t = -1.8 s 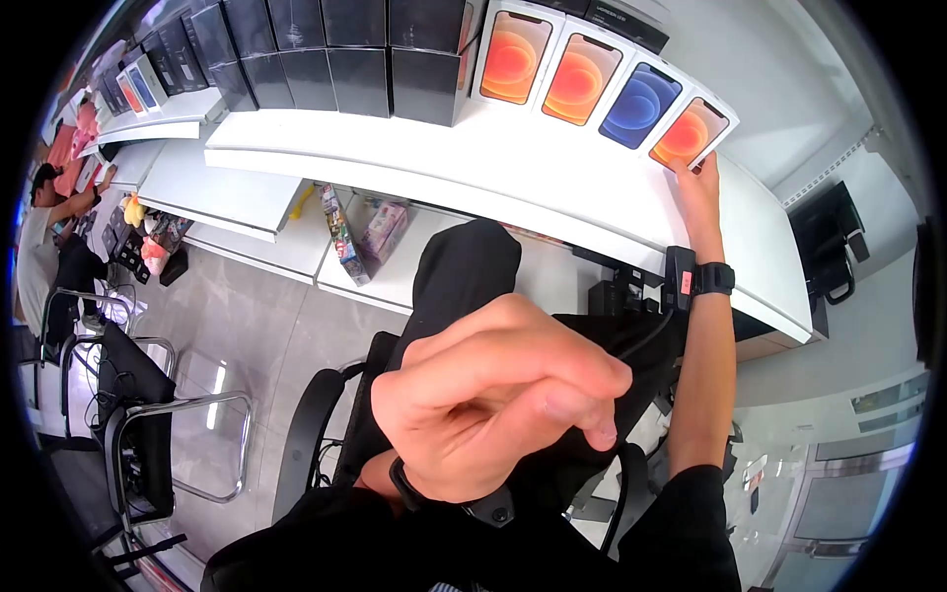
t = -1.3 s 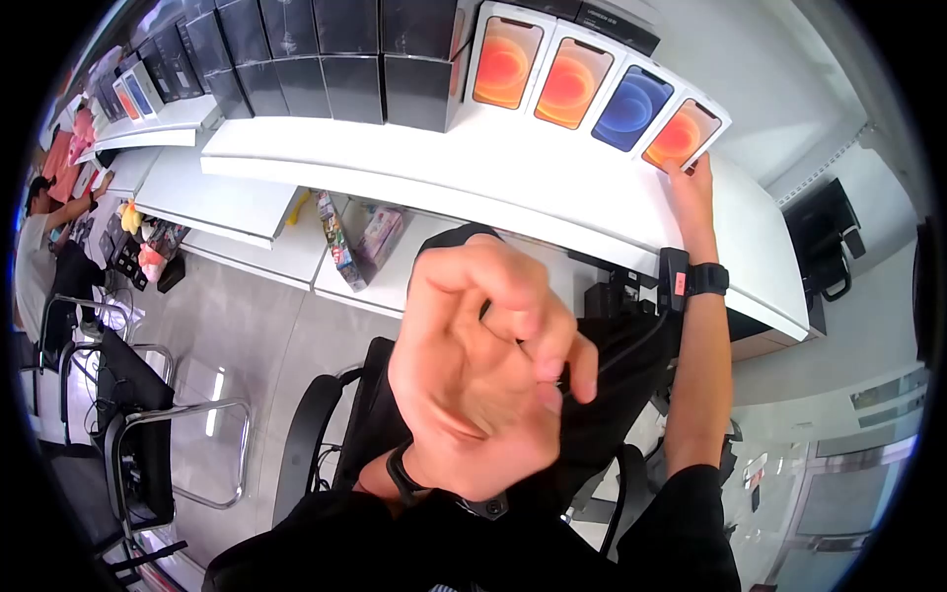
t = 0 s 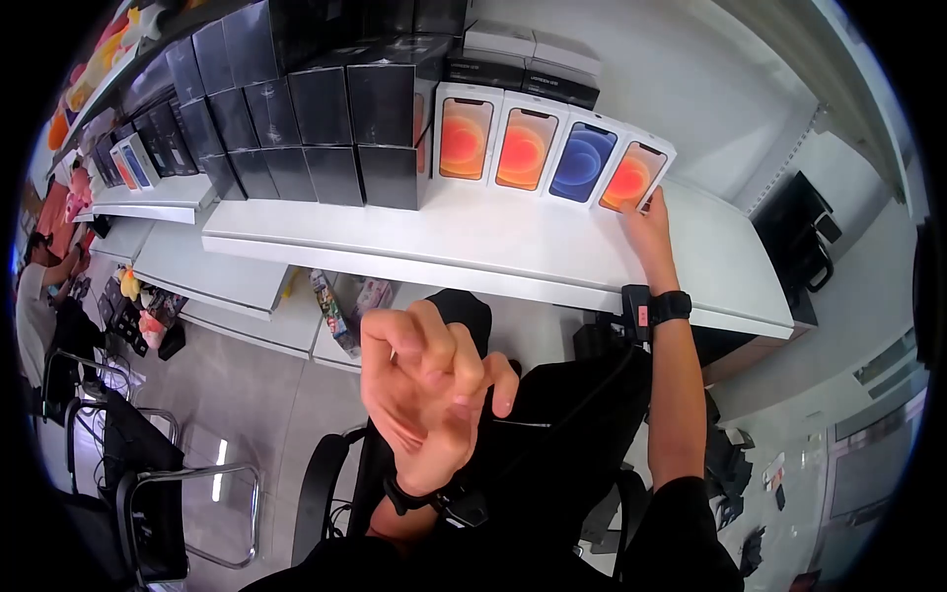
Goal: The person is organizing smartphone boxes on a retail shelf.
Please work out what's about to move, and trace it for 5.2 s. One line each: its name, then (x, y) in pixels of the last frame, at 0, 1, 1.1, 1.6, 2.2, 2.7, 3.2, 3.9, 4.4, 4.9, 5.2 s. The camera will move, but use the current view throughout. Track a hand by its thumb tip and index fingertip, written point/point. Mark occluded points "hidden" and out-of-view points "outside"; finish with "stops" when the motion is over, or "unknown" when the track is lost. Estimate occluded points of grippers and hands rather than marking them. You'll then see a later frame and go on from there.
left hand: (478, 410)/(409, 343) (432, 69)/(415, 26) (450, 67)/(448, 27) (565, 151)/(594, 135) (582, 224)/(601, 209) (577, 214)/(598, 195) (577, 218)/(590, 200) (575, 221)/(591, 205) (582, 217)/(600, 209) (576, 216)/(602, 211) (588, 205)/(599, 208)
right hand: (626, 201)/(636, 186) (626, 198)/(637, 183) (627, 199)/(638, 183) (624, 199)/(637, 187) (612, 197)/(635, 176) (626, 159)/(657, 150) (637, 167)/(645, 158) (629, 185)/(643, 183) stops

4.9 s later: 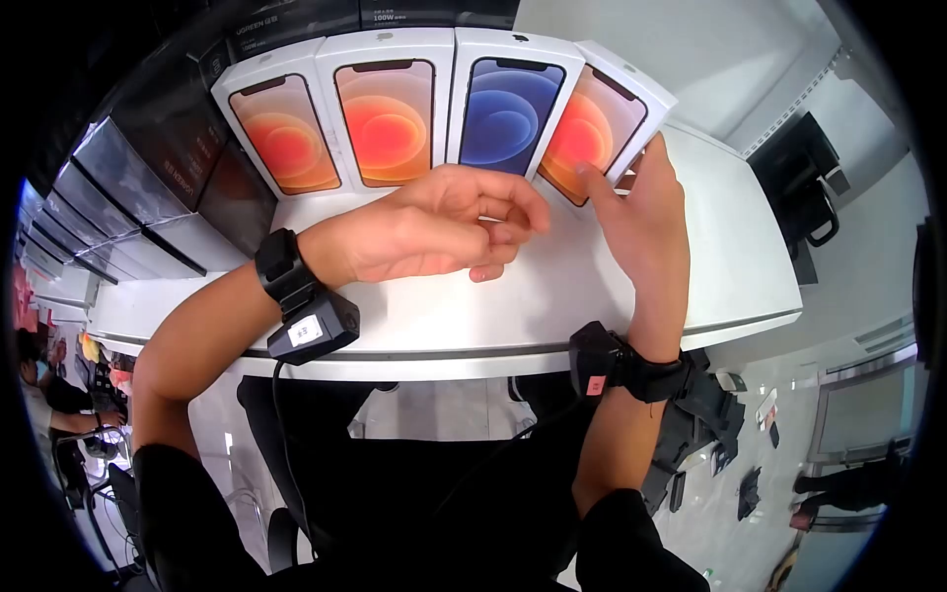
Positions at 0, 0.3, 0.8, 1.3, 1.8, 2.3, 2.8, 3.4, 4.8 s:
white iPhone box with orange screen picture: (596, 132) (599, 126) (614, 148) (608, 135) (609, 107) (609, 107) (610, 136) (678, 159) (730, 109)
white iPhone box with blue screen picture: (507, 115) (507, 115) (507, 115) (507, 115) (507, 115) (507, 115) (507, 115) (507, 115) (651, 156)
left hand: (485, 263)/(542, 237) (507, 243)/(533, 235) (513, 228)/(517, 237) (517, 232)/(507, 232) (482, 156)/(513, 204) (492, 192)/(458, 210) (495, 177)/(449, 208) (503, 179)/(449, 214) (505, 185)/(469, 224)
right hand: (590, 163)/(621, 149) (597, 162)/(627, 152) (617, 180)/(627, 126) (621, 151)/(663, 116) (549, 113)/(526, 126) (627, 111)/(645, 110) (587, 138)/(623, 107) (665, 148)/(727, 142) (658, 155)/(757, 132)

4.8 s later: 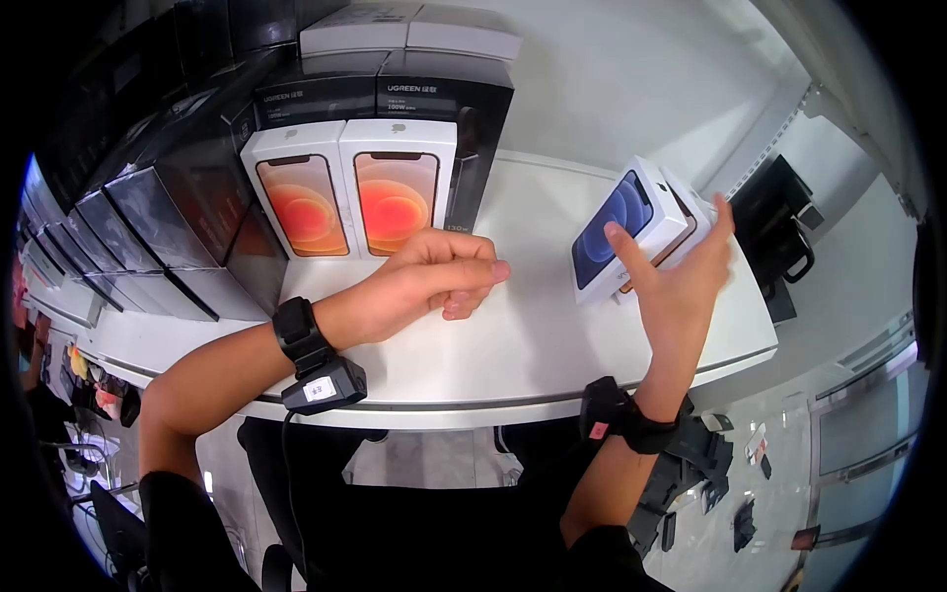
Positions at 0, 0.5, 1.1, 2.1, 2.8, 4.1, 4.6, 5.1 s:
white iPhone box with blue screen picture: (621, 231) (605, 222) (655, 201) stops
white iPhone box with orange screen picture: (397, 197) (397, 197) (391, 205) (605, 235) (624, 206) stops
white iPhone box with orange screen picture: (300, 201) (300, 201) (300, 201) (300, 201) (300, 201) (576, 218) stops
black UGREEN box: (451, 115) (451, 115) (451, 115) (451, 115) (451, 115) (451, 115) (451, 115) (425, 143)
left hand: (498, 267)/(467, 299) (505, 272)/(479, 300) (488, 290)/(497, 284) (511, 315)/(500, 337) (475, 378)/(468, 377) (506, 372)/(465, 381) (498, 368)/(490, 383) (490, 339)/(464, 362)
right hand: (627, 230)/(716, 200) (633, 195)/(694, 171) (413, 195)/(438, 149) (598, 227)/(672, 175) (283, 243)/(314, 130) (599, 209)/(649, 215) (448, 179)/(517, 117) (418, 148)/(505, 85)

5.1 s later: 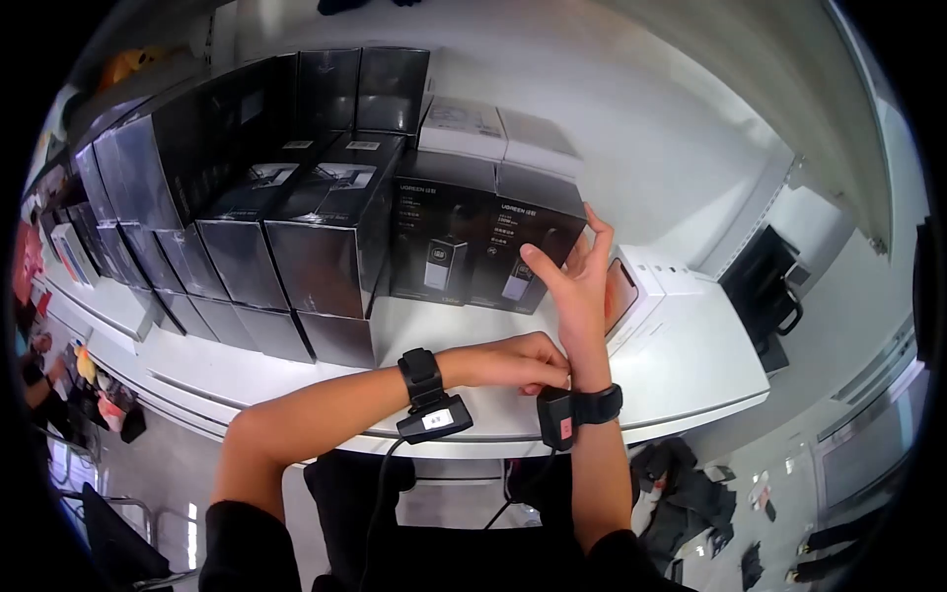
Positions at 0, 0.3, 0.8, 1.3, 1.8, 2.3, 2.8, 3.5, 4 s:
white iPhone box with orange screen picture: (688, 293) (688, 293) (688, 293) (688, 293) (688, 293) (670, 279) (519, 245) (533, 250) (542, 249)
white iPhone box with blue screen picture: (669, 293) (669, 293) (669, 293) (669, 293) (669, 293) (654, 280) (518, 275) (528, 286) (538, 286)
white iPhone box with orange screen picture: (651, 293) (651, 293) (651, 293) (651, 293) (651, 293) (636, 283) (513, 296) (523, 302) (533, 306)
white iPhone box with orange screen picture: (623, 295) (623, 295) (623, 295) (623, 295) (623, 295) (611, 295) (503, 315) (521, 315) (531, 318)
black UGREEN box: (525, 244) (529, 254) (506, 280) (435, 271) stops
left hand: (564, 384)/(543, 401) (565, 392)/(547, 408) (562, 426)/(529, 423) (559, 400)/(549, 409) (558, 412)/(532, 413) stops
right hand: (526, 249)/(579, 205) (528, 260)/(597, 217) (512, 297)/(562, 239) (428, 284)/(476, 247) (639, 287)/(690, 277) (598, 311)/(672, 269) (515, 319)/(528, 235) (592, 243)/(556, 244) (599, 250)/(574, 241)

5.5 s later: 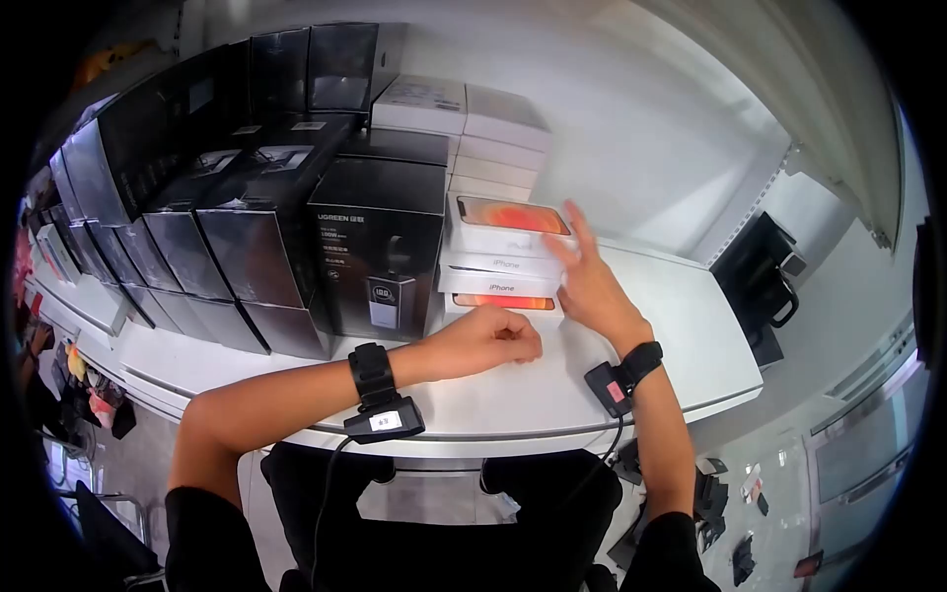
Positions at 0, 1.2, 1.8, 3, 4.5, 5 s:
white iPhone box with orange screen picture: (500, 303) (527, 296) (517, 297) (518, 302) (520, 297) (508, 297)
left hand: (535, 351)/(528, 360) (507, 312)/(504, 296) (492, 304)/(490, 297) (499, 315)/(498, 324) (494, 318)/(492, 319) (493, 316)/(492, 317)
right hand: (569, 287)/(537, 235) (533, 296)/(564, 228) (580, 243)/(543, 237) (528, 308)/(536, 246) (576, 265)/(555, 222) (547, 118)/(529, 126)

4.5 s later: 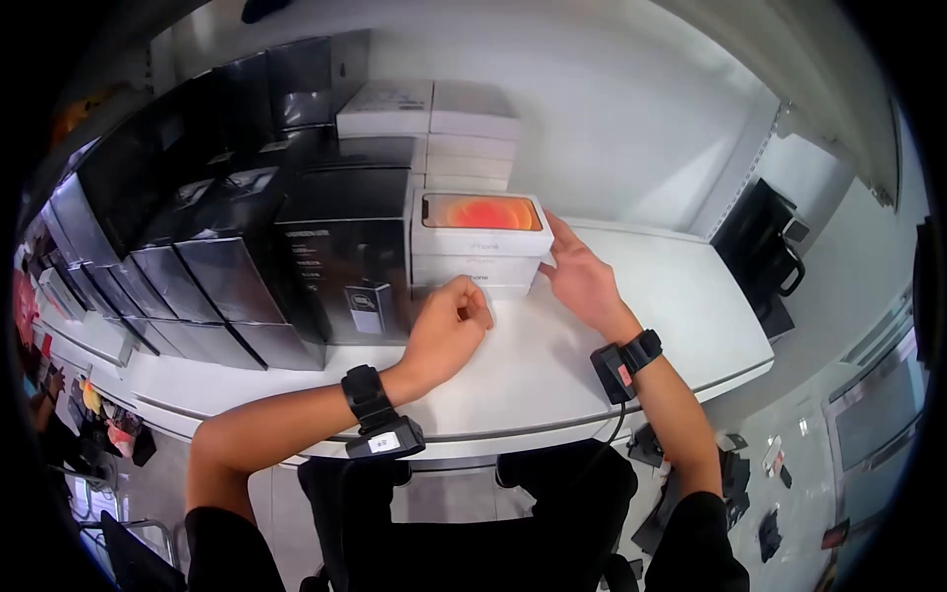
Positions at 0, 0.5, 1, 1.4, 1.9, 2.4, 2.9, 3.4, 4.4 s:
pair of flat white boxes: (475, 115) (475, 115) (479, 115) (476, 112) (482, 108) (553, 93) (648, 202) (591, 239) (510, 294)
left hand: (482, 314)/(481, 315) (481, 313)/(479, 313) (485, 314)/(483, 312) (489, 315)/(487, 312) (490, 318)/(486, 313) (491, 311)/(489, 305) (495, 322)/(498, 319) (508, 432)/(505, 438) (506, 422)/(507, 434)
right hand: (560, 252)/(538, 210) (510, 105)/(498, 115) (490, 111)/(493, 123) (485, 96)/(507, 125) (489, 82)/(495, 98) (607, 111)/(593, 107) (644, 219)/(629, 209) (587, 313)/(589, 267) (557, 317)/(556, 235)

